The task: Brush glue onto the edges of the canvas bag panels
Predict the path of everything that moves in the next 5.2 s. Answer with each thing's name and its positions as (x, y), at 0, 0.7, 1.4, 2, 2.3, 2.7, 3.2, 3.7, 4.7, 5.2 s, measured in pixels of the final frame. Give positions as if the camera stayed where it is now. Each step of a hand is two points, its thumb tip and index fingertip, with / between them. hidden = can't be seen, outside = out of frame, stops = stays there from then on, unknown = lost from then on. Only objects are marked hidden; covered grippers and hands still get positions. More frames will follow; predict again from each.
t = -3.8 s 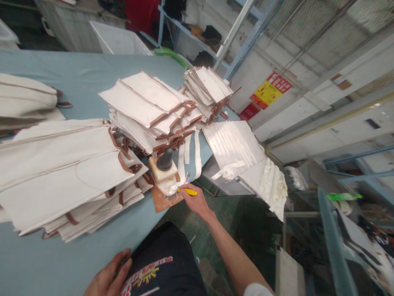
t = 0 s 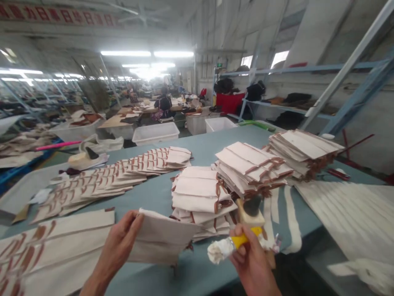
yellow-handled glue brush: (237, 242) (116, 272) (137, 247) (147, 245) (143, 249) (136, 264) (142, 250) (137, 243) (143, 270) (139, 276)
cream canvas bag panel with brown trim: (161, 238) outside (125, 284) (133, 277) (133, 276) (139, 270) (132, 273) (136, 275) (123, 271) (126, 265)
left hand: (144, 214)/(142, 224) (84, 295)/(105, 290) outside/(121, 293) (121, 289)/(133, 280) (119, 289)/(134, 276) (119, 289)/(134, 277) (114, 289)/(130, 286) outside/(132, 287) outside outside
right hand: (235, 227)/(234, 239) (108, 277)/(108, 253) (139, 228)/(138, 250) (148, 228)/(151, 246) (145, 232)/(148, 250) (139, 242)/(143, 263) (142, 226)/(149, 242) (130, 227)/(141, 239) (137, 268)/(136, 280) (131, 270)/(133, 283)

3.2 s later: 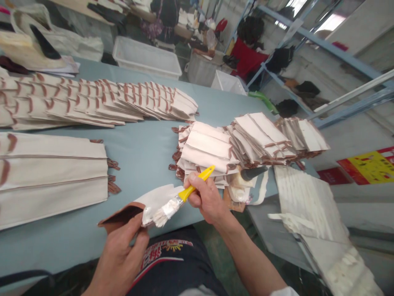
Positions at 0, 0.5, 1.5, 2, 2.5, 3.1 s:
yellow-handled glue brush: (184, 196) (183, 190) (210, 219) (203, 223) (188, 200) (181, 197)
cream canvas bag panel with brown trim: (148, 207) (148, 208) (138, 205) (142, 202) (139, 201) (141, 204)
left hand: (146, 223)/(158, 220) (141, 226)/(152, 218) (132, 228)/(139, 238) (137, 230)/(143, 239) (138, 224)/(144, 236) (142, 222)/(152, 230)
right hand: (185, 173)/(185, 189) (175, 172)/(181, 185) (215, 220)/(190, 223) (199, 219)/(188, 226) (174, 193)/(176, 209) (169, 182)/(177, 203)

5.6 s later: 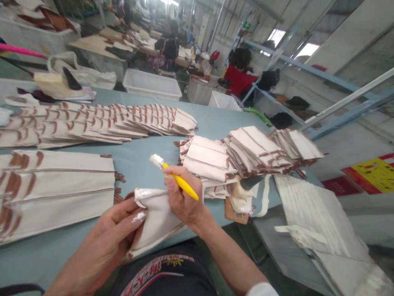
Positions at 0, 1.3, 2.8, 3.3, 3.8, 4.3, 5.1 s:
yellow-handled glue brush: (175, 178) (187, 203) (206, 195) (191, 182) (187, 167) (196, 176) (198, 188)
cream canvas bag panel with brown trim: (158, 219) (155, 209) (179, 223) (177, 219) (167, 213) (168, 220) (168, 221)
left hand: (152, 214)/(153, 202) (148, 227)/(144, 240) (171, 215)/(167, 218) (166, 212)/(166, 208) (154, 215)/(159, 210) (148, 215)/(153, 217) (147, 227)/(153, 230)
right hand: (171, 178)/(164, 175) (199, 183)/(190, 203) (210, 195)/(194, 200) (187, 183)/(179, 181) (181, 165)/(174, 165) (203, 165)/(191, 176) (201, 174)/(191, 191)

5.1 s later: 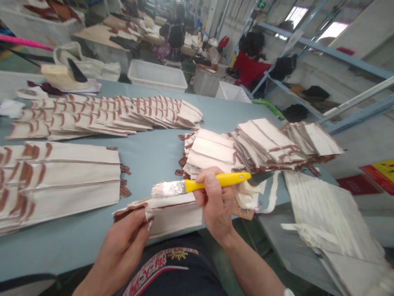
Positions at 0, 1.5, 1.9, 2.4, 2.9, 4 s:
yellow-handled glue brush: (200, 184) (182, 174) (190, 162) (194, 199) (192, 195) (186, 183)
cream canvas bag panel with brown trim: (169, 215) (165, 217) (160, 200) (152, 223) (146, 213) (161, 210)
left hand: (147, 222)/(154, 224) (154, 206)/(156, 207) (152, 224)/(157, 228) (143, 227)/(150, 231) (141, 222)/(147, 236) (155, 212)/(157, 201)
right hand: (203, 170)/(192, 187) (181, 171)/(174, 169) (191, 156)/(183, 156) (199, 183)/(193, 199) (193, 181)/(187, 200) (185, 179)/(174, 188)

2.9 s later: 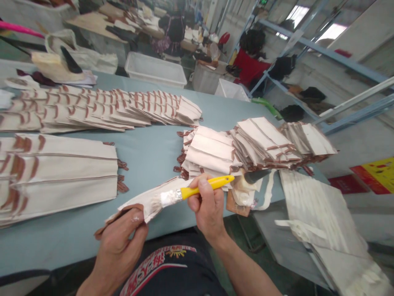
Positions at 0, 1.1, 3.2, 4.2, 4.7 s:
yellow-handled glue brush: (192, 191) (187, 179) (168, 140) (146, 161) (163, 201)
cream canvas bag panel with brown trim: (147, 207) (166, 208) (158, 179) (108, 175) (94, 170)
left hand: (140, 218)/(146, 231) (154, 207)/(156, 197) (135, 190)/(140, 194) (68, 190)/(70, 187) unknown
right hand: (193, 177)/(187, 196) (187, 174)/(174, 183) (167, 139)/(161, 139) (145, 155)/(145, 161) (168, 199)/(160, 201)

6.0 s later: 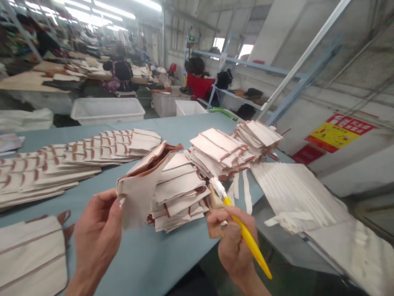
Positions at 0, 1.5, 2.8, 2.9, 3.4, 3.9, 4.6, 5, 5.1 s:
yellow-handled glue brush: (239, 224) outside outside outside outside outside outside outside outside
cream canvas bag panel with brown trim: (143, 183) outside outside outside outside outside outside outside outside
left hand: (124, 197)/(122, 194) outside outside outside outside outside outside outside outside
right hand: (231, 223)/(221, 213) outside outside outside outside outside outside outside outside

